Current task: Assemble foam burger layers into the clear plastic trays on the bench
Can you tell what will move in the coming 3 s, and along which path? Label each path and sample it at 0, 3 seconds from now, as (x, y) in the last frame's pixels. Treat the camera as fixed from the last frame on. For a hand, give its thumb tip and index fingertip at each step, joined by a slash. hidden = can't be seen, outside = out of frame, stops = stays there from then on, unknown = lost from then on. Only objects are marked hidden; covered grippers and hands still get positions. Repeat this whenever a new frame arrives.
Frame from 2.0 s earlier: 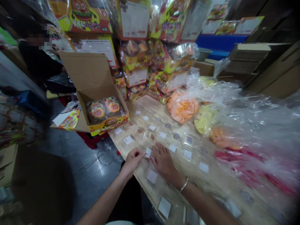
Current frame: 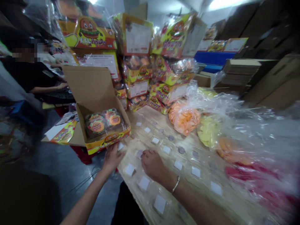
clear plastic clamshell tray: (135, 162) (146, 161)
right hand: (142, 161)/(142, 160) outside

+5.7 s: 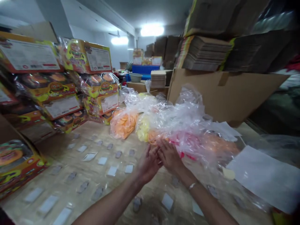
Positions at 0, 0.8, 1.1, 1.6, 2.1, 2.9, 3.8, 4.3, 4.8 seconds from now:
orange foam disc: hidden hidden hidden (122, 124) (99, 149) (108, 159) (103, 164) stops
orange foam disc: hidden hidden hidden hidden (121, 134) (114, 174) stops
orange foam disc: hidden hidden hidden hidden hidden hidden (113, 134) (85, 165) (74, 161)
orange foam disc: hidden hidden hidden hidden hidden hidden hidden (96, 156) (88, 160)
left hand: (154, 149)/(164, 148) (129, 122)/(128, 121) (124, 117)/(124, 118) (121, 124)/(121, 124) (99, 148)/(101, 147) (106, 163)/(107, 167) (110, 134)/(108, 134) (75, 169)/(73, 166) (71, 158)/(70, 157)
right hand: (159, 154)/(156, 145) (140, 151)/(137, 151) (134, 135)/(132, 135) (121, 127)/(124, 122) (123, 135)/(123, 134) (116, 170)/(113, 171) (112, 138)/(111, 134) (94, 155)/(96, 158) (91, 158)/(91, 157)

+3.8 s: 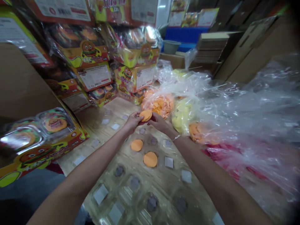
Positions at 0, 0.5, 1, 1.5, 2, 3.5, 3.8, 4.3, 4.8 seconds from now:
orange foam disc: (145, 116) (119, 144) (107, 137) (118, 122) (117, 123) stops
orange foam disc: hidden (134, 140) (122, 139) stops
orange foam disc: hidden hidden hidden (154, 119) (153, 121) (166, 160) (168, 158) stops
left hand: (145, 115)/(142, 115) (113, 150)/(111, 146) (106, 134)/(105, 133) (118, 124)/(119, 123) (119, 123)/(120, 117) (110, 112)/(108, 111) (115, 114)/(115, 108) (154, 112)/(156, 110) (152, 113)/(153, 111)
right hand: (147, 121)/(145, 116) (133, 140)/(133, 142) (124, 138)/(124, 137) (154, 119)/(154, 115) (154, 123)/(154, 122) (169, 152)/(163, 153) (159, 115)/(156, 113) (161, 119)/(160, 115) (158, 112)/(160, 113)

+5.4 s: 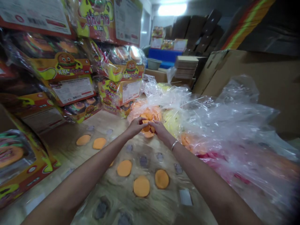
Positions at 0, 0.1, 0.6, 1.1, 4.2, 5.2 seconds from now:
orange foam disc: (146, 122) (145, 130) (130, 188) outside hidden hidden
orange foam disc: hidden (149, 133) (149, 183) hidden outside outside
left hand: (149, 125)/(147, 121) (146, 129)/(146, 124) (127, 219)/(133, 189) outside (137, 150)/(140, 143) (139, 139)/(137, 134)
right hand: (148, 123)/(149, 125) (148, 126)/(149, 128) (139, 200)/(138, 195) outside unknown

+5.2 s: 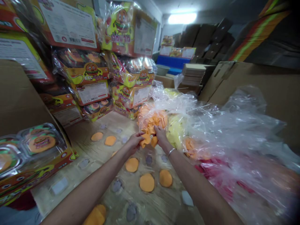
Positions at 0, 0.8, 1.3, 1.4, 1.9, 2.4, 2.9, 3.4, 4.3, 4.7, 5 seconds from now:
bunch of orange foam discs: (148, 139) (89, 211) outside outside (69, 212) (60, 220) outside outside outside outside outside
left hand: (146, 138)/(145, 134) (83, 216)/(85, 204) outside outside (55, 217)/(66, 207) (61, 222)/(54, 221) outside/(46, 222) outside outside outside outside
right hand: (154, 125)/(153, 129) (96, 193)/(99, 193) (73, 205)/(71, 202) (76, 203)/(74, 198) (83, 205)/(81, 207) (77, 206)/(72, 203) outside outside outside outside outside

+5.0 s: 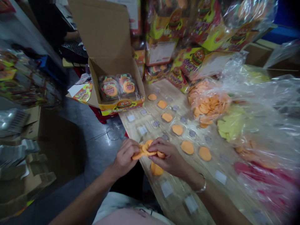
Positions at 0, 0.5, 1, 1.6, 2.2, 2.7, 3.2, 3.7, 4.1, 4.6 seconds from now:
bunch of orange foam discs: (147, 150) (150, 162) (151, 162) (153, 162) (158, 156) (162, 156) (159, 157) (158, 157) (160, 159) (161, 160)
left hand: (139, 154)/(138, 156) (150, 162)/(145, 167) (155, 158)/(150, 159) (154, 161)/(153, 156) (158, 155)/(156, 154) (156, 153)/(151, 138) (154, 146)/(152, 144) (154, 145)/(149, 143) (155, 150)/(153, 144) (148, 147)/(150, 143)
right hand: (151, 157)/(148, 155) (158, 165)/(153, 159) (160, 165)/(157, 163) (164, 166)/(159, 166) (156, 165)/(159, 146) (164, 149)/(160, 146) (161, 152)/(158, 149) (159, 151)/(160, 153) (160, 155)/(162, 160) (161, 155)/(162, 160)

